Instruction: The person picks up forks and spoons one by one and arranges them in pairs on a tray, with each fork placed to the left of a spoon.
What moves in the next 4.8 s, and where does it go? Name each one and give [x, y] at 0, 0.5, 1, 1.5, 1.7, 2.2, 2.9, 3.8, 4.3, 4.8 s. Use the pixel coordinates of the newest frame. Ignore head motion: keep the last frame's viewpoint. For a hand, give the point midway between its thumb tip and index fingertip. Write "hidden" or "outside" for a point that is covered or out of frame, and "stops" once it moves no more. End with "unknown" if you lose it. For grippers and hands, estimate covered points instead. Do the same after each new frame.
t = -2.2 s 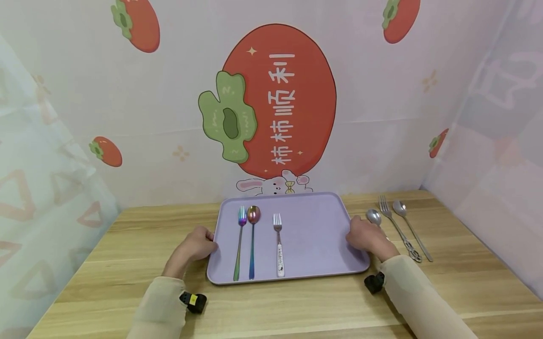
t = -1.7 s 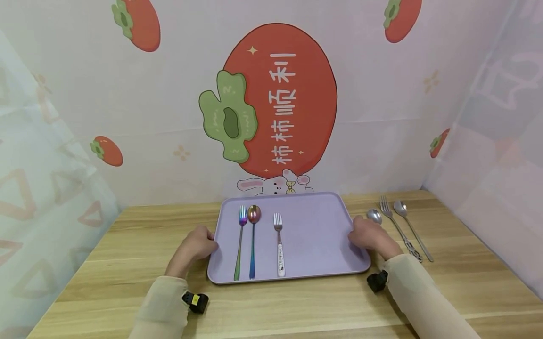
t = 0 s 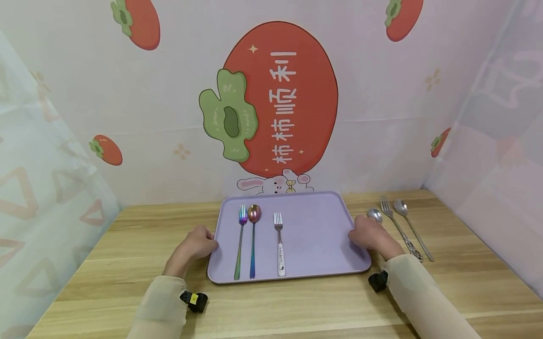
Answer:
right hand: [353, 237] [352, 237] [353, 238] [356, 232] [354, 227] [352, 209] [352, 199] [373, 198] [381, 196] [379, 204]

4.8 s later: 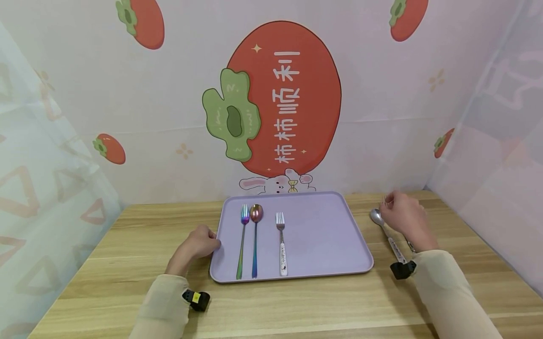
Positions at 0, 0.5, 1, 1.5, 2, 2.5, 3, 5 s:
right hand: [382, 205] [382, 220] [382, 227] [384, 231] [385, 231] [385, 231] [385, 231] [380, 230]

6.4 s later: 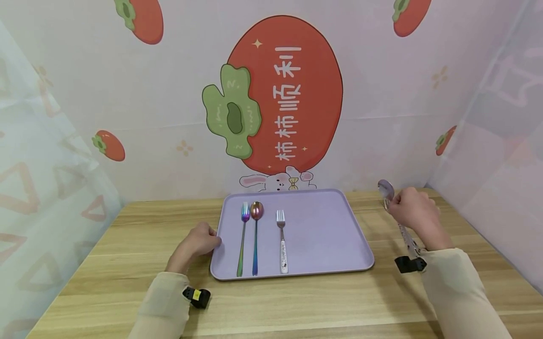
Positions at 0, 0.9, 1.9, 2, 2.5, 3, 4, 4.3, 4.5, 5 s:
spoon with white patterned handle: [400, 221] [391, 220] [388, 217] [386, 217] [365, 217] [348, 222] [318, 232] [310, 233] [305, 234] [298, 238]
right hand: [398, 210] [388, 211] [385, 206] [383, 206] [364, 208] [345, 211] [312, 223] [305, 225] [302, 227] [294, 230]

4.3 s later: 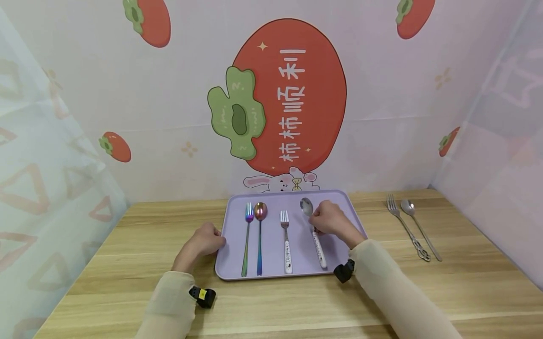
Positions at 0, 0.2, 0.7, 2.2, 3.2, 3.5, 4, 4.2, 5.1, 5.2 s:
spoon with white patterned handle: [314, 234] [309, 234] [302, 238] stops
right hand: [309, 225] [305, 227] [297, 231] [295, 235] [297, 233] [297, 231] [301, 228] [304, 226] [314, 222] [316, 221]

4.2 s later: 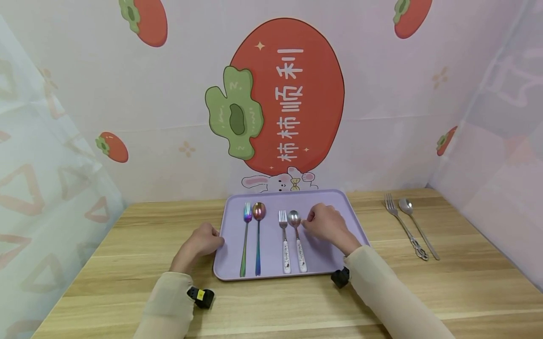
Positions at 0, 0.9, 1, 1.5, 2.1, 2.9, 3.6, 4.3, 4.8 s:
right hand: [303, 225] [312, 222] [314, 221] [320, 219] [327, 217] [348, 213] [364, 210] [376, 209] [382, 209]

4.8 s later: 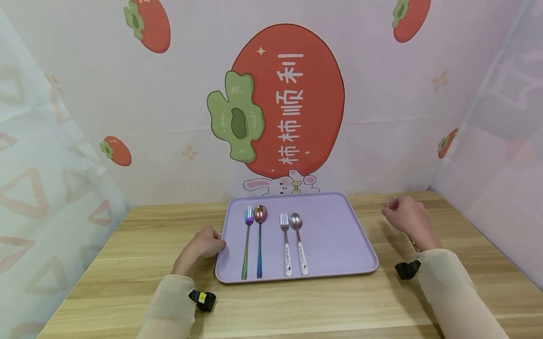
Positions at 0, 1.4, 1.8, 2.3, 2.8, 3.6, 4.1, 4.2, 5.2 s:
right hand: [384, 211] [400, 222] [400, 225] [401, 227] stops

